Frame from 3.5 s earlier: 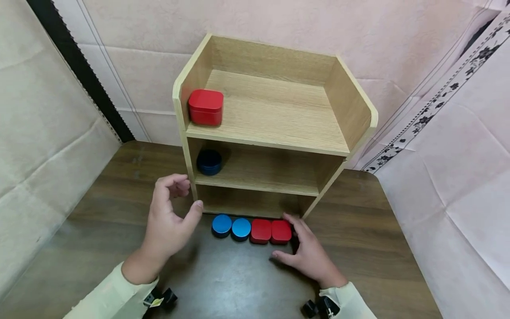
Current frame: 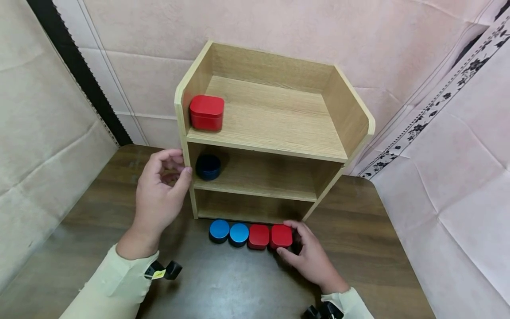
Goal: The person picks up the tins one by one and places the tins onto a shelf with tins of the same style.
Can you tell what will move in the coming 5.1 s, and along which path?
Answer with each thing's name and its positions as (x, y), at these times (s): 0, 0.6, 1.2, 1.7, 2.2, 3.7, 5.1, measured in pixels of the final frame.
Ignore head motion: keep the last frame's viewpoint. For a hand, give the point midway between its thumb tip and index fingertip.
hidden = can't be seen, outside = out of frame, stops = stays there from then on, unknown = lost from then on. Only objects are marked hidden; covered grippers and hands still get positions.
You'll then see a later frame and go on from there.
red square tin: (281, 237) (282, 235) (285, 235) (290, 230) (293, 219) (292, 156) (270, 113)
right hand: (278, 237) (280, 235) (281, 235) (287, 231) (291, 220) (290, 156) (268, 112)

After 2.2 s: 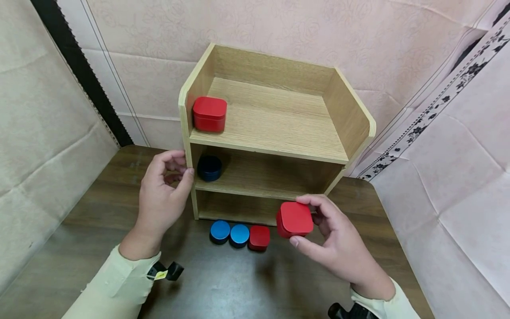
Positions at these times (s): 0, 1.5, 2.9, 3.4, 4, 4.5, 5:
red square tin: (295, 220) (294, 157) (272, 115) (261, 114) (254, 119) stops
right hand: (292, 220) (292, 157) (271, 114) (260, 113) (255, 118) (253, 119) (252, 115)

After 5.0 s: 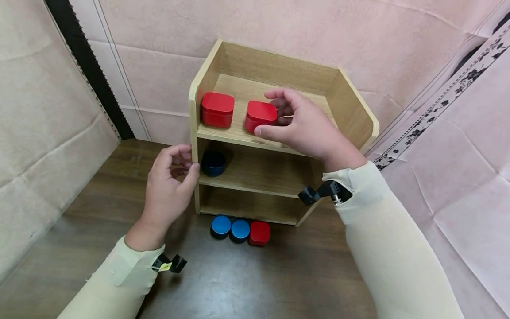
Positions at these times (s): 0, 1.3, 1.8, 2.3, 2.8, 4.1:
right hand: (259, 113) (279, 116) (288, 144) (287, 181) (279, 202) (267, 219)

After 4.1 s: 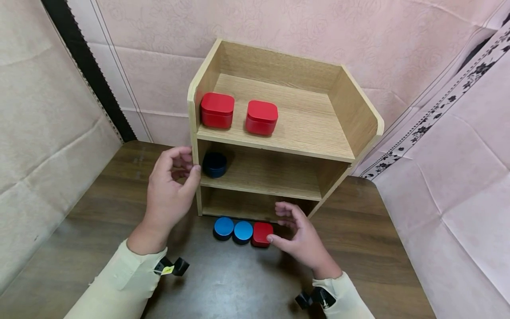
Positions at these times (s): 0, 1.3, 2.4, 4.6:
red square tin: (262, 234) (262, 234) (263, 234) (275, 228)
right hand: (270, 221) (262, 231) (261, 234) (273, 229)

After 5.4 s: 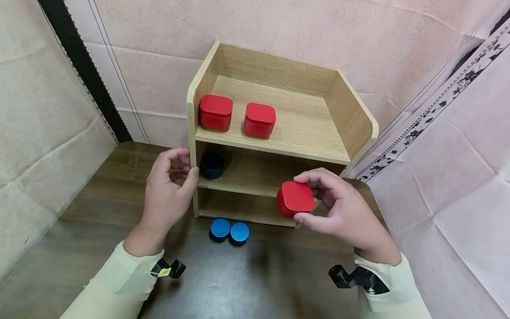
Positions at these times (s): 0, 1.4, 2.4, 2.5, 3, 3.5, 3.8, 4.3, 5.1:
red square tin: (296, 199) (307, 138) (295, 126) stops
right hand: (293, 200) (303, 136) (292, 123) (292, 122) (292, 119) (297, 117) (303, 120) (302, 143) (285, 192)

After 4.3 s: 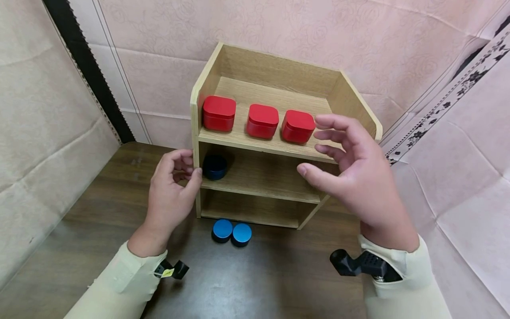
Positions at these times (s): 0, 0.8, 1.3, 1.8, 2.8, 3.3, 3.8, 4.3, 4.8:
right hand: (306, 145) (288, 193) (271, 211) (261, 222) (250, 226) (246, 228) (243, 230) (242, 232) (240, 234)

